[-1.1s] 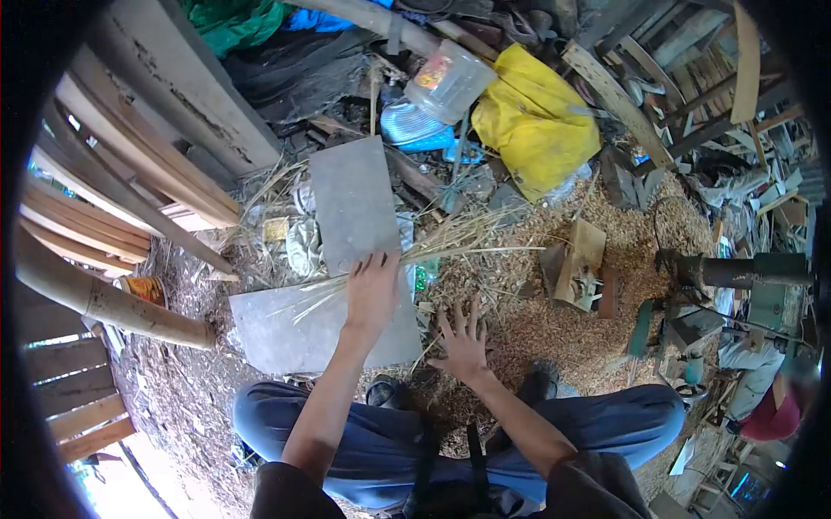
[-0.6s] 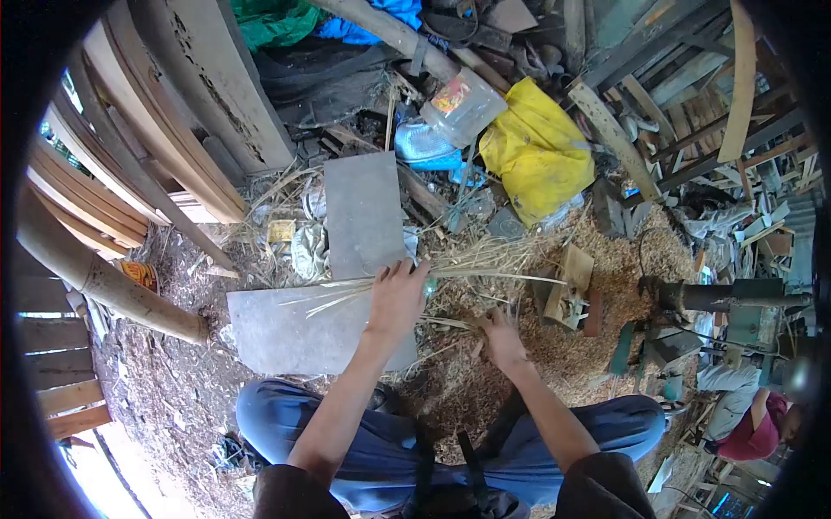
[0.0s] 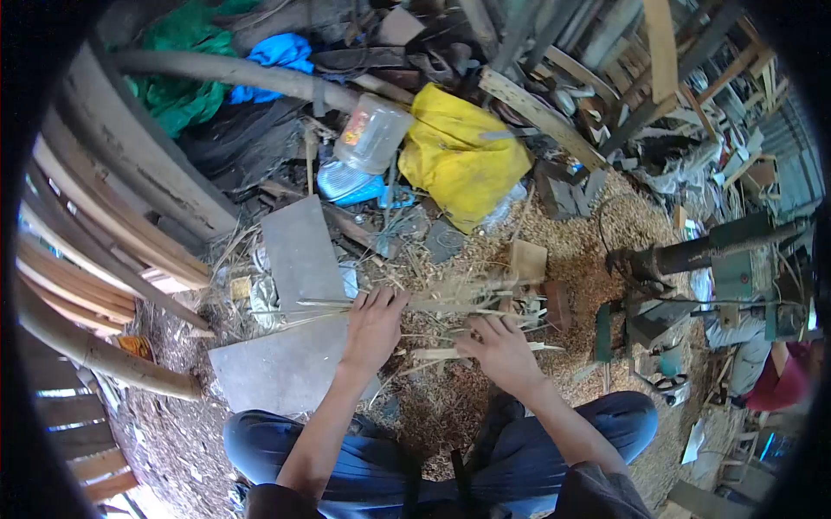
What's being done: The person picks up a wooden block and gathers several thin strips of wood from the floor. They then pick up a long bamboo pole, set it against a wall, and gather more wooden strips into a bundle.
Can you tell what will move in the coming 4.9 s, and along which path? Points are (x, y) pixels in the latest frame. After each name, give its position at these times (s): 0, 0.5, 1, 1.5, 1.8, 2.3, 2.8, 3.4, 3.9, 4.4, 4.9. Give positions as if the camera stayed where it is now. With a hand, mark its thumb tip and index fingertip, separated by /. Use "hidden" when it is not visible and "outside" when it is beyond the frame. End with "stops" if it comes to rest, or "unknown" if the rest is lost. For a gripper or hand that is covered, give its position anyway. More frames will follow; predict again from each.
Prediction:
bundle of thin wooden strips: (422, 306) (457, 317) (434, 322) (441, 325) (438, 323) (469, 324) (730, 393) hidden hidden hidden hidden
left hand: (393, 316)/(402, 296) (436, 325)/(452, 306) (420, 334)/(435, 311) (426, 335)/(440, 308) (412, 329)/(432, 304) (451, 341)/(465, 307) (713, 396)/(727, 375) unknown
right hand: (476, 349)/(459, 338) (496, 337)/(481, 308) (473, 341)/(461, 300) (473, 337)/(461, 300) (464, 336)/(456, 309) (488, 335)/(484, 318) (733, 411)/(750, 381) unknown

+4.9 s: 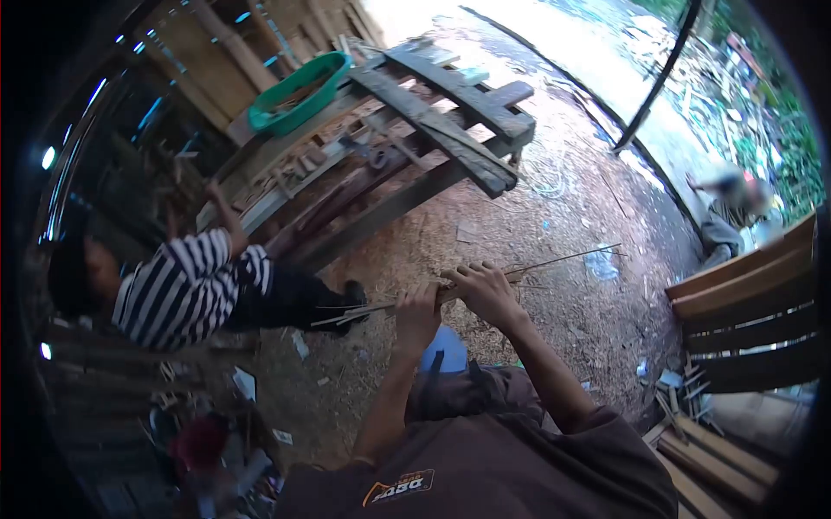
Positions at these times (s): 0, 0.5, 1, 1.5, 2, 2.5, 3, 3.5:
bundle of thin wooden strips: (447, 291) (517, 170) (577, 115) (582, 53) (552, 7) outside outside outside
left hand: (439, 296)/(437, 287) (505, 177)/(509, 170) (568, 118)/(572, 113) (575, 57)/(577, 51) (547, 10)/(548, 6) outside outside outside
right hand: (459, 288)/(448, 275) (524, 170)/(520, 157) (585, 119)/(581, 113) (588, 52)/(583, 49) (557, 5)/(552, 3) outside outside outside

